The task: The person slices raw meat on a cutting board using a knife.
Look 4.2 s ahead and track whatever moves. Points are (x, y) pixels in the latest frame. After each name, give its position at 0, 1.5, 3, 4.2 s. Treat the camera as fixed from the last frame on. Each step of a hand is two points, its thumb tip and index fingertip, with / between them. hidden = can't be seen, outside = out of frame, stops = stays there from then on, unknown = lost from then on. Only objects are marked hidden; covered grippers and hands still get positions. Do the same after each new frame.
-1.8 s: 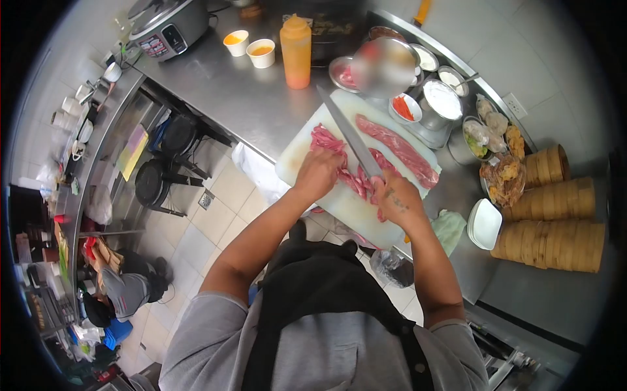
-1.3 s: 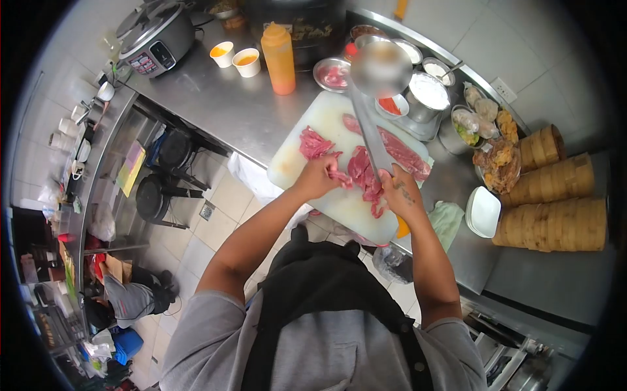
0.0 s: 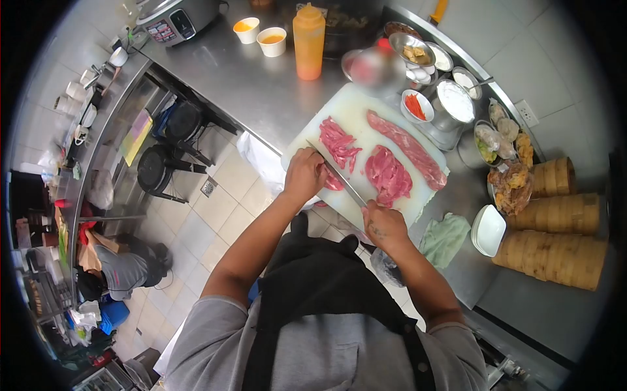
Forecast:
chef's knife with yellow handle: (343, 180) (344, 166) (331, 176) (369, 122)
raw meat slice: (331, 180) (322, 171) (318, 172) hidden
left hand: (323, 168)/(322, 165) (313, 174)/(313, 166) (317, 170)/(315, 166) (336, 143)/(334, 133)
right hand: (366, 210)/(372, 212) (364, 197)/(372, 197) (355, 203)/(362, 203) (377, 157)/(381, 161)

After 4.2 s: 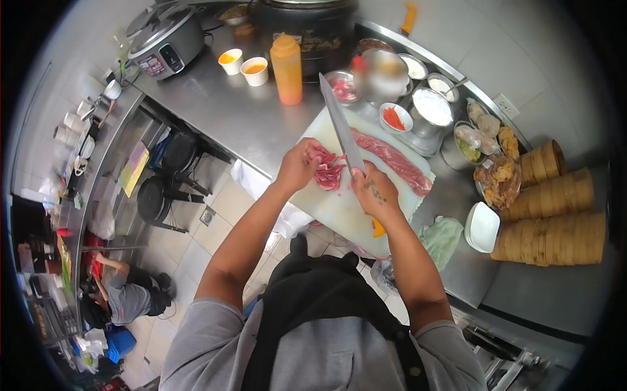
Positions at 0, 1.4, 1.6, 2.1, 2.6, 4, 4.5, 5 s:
chef's knife with yellow handle: (346, 139) (326, 197) (331, 184) (330, 201) (324, 183) (309, 187) (336, 165) (396, 148)
raw meat slice: hidden (292, 182) (309, 187) (311, 189) (306, 188) (303, 187) (319, 180) hidden
left hand: (318, 162)/(316, 153) (298, 192)/(297, 182) (302, 180)/(302, 170) (306, 191)/(305, 187) (299, 192)/(298, 185) (300, 189)/(298, 185) (320, 185)/(317, 180) (331, 165)/(325, 157)
right hand: (356, 170)/(362, 174) (344, 217)/(350, 219) (351, 207)/(357, 209) (353, 233)/(357, 226) (345, 208)/(352, 209) (323, 206)/(330, 206) (351, 188)/(356, 188) (403, 190)/(406, 195)

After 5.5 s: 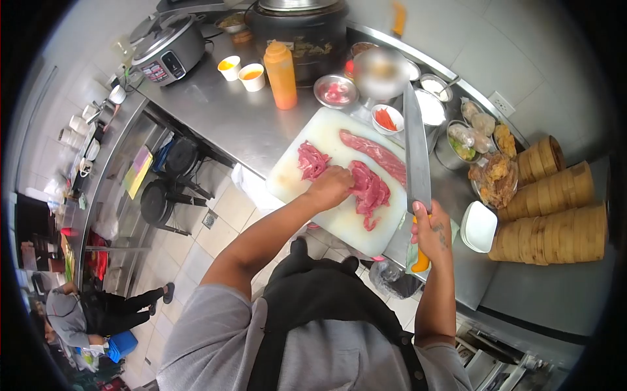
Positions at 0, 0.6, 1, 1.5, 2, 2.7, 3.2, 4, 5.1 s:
chef's knife with yellow handle: (417, 161) (323, 187) (320, 199) (318, 186) (298, 179) (305, 192) (307, 192) (305, 195) (342, 180)
raw meat slice: (355, 178) (300, 188) (305, 192) (301, 192) (301, 193) (301, 194) (300, 196) (297, 196) hidden
left hand: (347, 191)/(350, 185) (297, 193)/(288, 189) (300, 192)/(298, 185) (296, 194)/(296, 186) (298, 194)/(298, 185) (296, 195)/(295, 188) (294, 196)/(294, 190) (293, 198)/(292, 191) (349, 198)/(352, 172)
right hand: (415, 203)/(413, 210) (342, 210)/(348, 210) (344, 228)/(348, 225) (336, 210)/(343, 210) (320, 208)/(322, 204) (324, 222)/(328, 219) (327, 217)/(335, 217) (324, 219)/(331, 220) (359, 198)/(369, 183)

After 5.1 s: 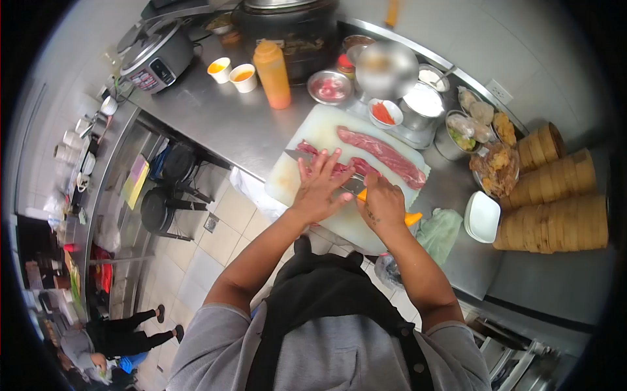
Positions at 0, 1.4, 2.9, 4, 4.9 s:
chef's knife with yellow handle: (343, 180) (319, 213) (315, 205) (312, 192) (307, 199)
raw meat slice: hidden (268, 184) (299, 195) stops
left hand: (351, 197)/(353, 171) (271, 179)/(268, 177) (294, 198)/(292, 192) stops
right hand: (361, 197)/(370, 181) (347, 232)/(351, 230) (338, 235)/(342, 230) (331, 214)/(338, 213) (332, 223)/(338, 222)

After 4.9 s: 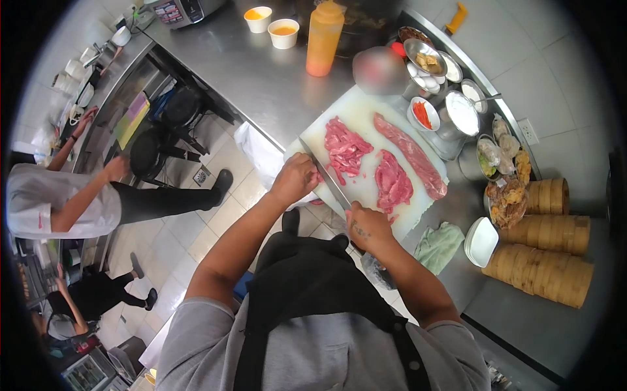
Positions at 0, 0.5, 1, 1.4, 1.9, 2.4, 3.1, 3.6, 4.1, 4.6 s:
chef's knife with yellow handle: (331, 183) (336, 161) (344, 181) (334, 188) (349, 169) (349, 186) (349, 174) (326, 160) (343, 191) (348, 178)
raw meat slice: hidden hidden hidden (397, 172) (332, 170) (331, 178) (330, 180) (331, 183) (330, 182) (324, 177)
left hand: (315, 176)/(314, 172) (322, 172)/(322, 168) (392, 177)/(403, 173) (390, 184)/(392, 175) (333, 175)/(334, 170) (329, 182)/(333, 171) (328, 182)/(326, 175) (329, 184)/(330, 182) (326, 183)/(327, 178) (320, 186)/(321, 180)
right hand: (353, 215)/(358, 214) (350, 182)/(357, 180) (358, 206)/(360, 206) (355, 220)/(357, 217) (370, 197)/(372, 197) (363, 218)/(368, 220) (362, 203)/(367, 203) (340, 194)/(344, 191) (361, 226)/(365, 224) (361, 207)/(366, 209)

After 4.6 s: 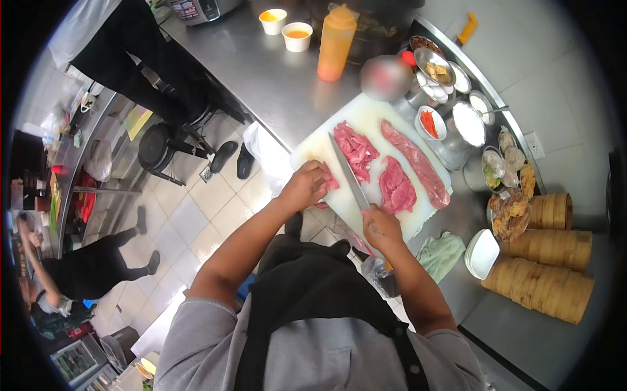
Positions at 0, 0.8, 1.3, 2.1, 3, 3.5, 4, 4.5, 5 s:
chef's knife with yellow handle: (353, 182) (346, 181) (333, 166) (333, 190) (352, 189) (333, 161) (347, 192) (347, 175) (329, 160)
raw meat slice: hidden hidden hidden (406, 182) (339, 182) (335, 180) (338, 175) (331, 178) (332, 179)
left hand: (324, 188)/(326, 182) (325, 189)/(327, 184) (328, 183)/(329, 180) (405, 182)/(404, 172) (334, 181)/(334, 173) (334, 181)/(335, 175) (330, 180)/(329, 176) stops
right hand: (363, 211)/(368, 214) (361, 215)/(366, 215) (349, 193)/(353, 195) (352, 225)/(355, 224) (372, 220)/(377, 222) (347, 189)/(351, 190) (365, 228)/(370, 225) (362, 204)/(368, 206) (342, 191)/(348, 192)

